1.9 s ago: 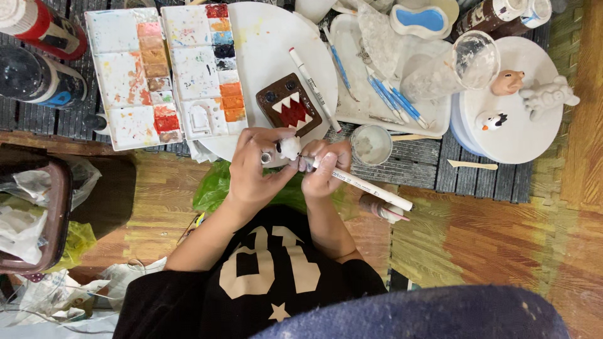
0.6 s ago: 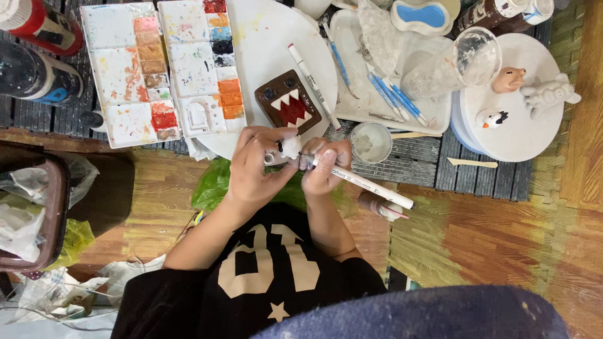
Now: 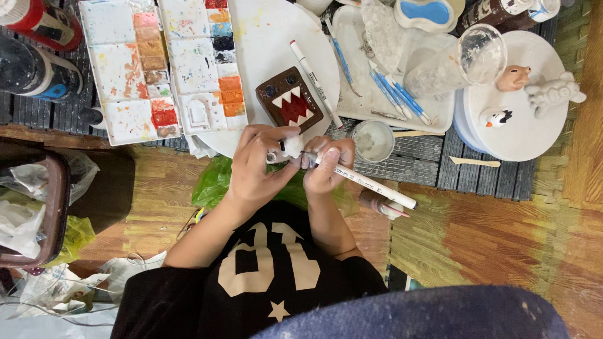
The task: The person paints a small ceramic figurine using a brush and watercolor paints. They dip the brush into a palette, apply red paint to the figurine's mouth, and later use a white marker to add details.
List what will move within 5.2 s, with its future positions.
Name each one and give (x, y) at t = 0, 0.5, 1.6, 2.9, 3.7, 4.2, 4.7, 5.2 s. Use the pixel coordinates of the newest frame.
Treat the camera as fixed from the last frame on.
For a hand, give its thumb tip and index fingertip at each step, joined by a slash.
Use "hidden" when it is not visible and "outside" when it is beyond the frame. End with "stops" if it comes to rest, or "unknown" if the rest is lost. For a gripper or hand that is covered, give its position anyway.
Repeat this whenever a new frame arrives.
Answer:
right hand: (334, 151)/(326, 153) (335, 150)/(326, 152) (363, 148)/(353, 148) (332, 160)/(328, 158) stops

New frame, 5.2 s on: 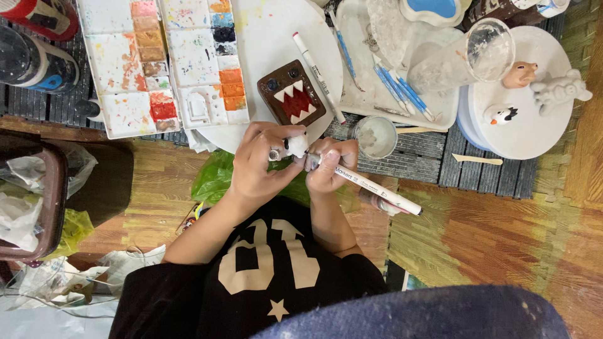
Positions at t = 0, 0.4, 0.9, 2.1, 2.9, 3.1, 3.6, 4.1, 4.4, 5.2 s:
small white figurine with black ears: (297, 145) (297, 145) (294, 142) (278, 137) (287, 147) (288, 149) (290, 149) (288, 146) (293, 153) (294, 153)
white marker with black tip: (366, 184) (367, 183) (388, 178) (359, 172) (367, 177) (370, 158) (373, 175) (372, 175) (377, 173) (377, 172)
gray marker cap: (274, 154) (275, 154) (266, 150) (246, 145) (256, 153) (255, 146) (253, 144) (255, 145) (261, 152) (262, 151)
left hand: (303, 155)/(279, 150) (303, 156)/(279, 150) (301, 150)/(271, 148) (289, 147)/(256, 140) (296, 158)/(264, 152) (297, 161)/(267, 146) (292, 164)/(264, 148) (293, 161)/(267, 148) (296, 171)/(271, 153) (297, 169)/(272, 154)
right hand: (334, 155)/(329, 153) (336, 155)/(329, 152) (378, 152)/(362, 153) (330, 150)/(324, 148) (330, 156)/(322, 155) (343, 143)/(329, 148) (347, 161)/(330, 156) (344, 157)/(331, 154) (339, 159)/(327, 157) (339, 156)/(325, 156)

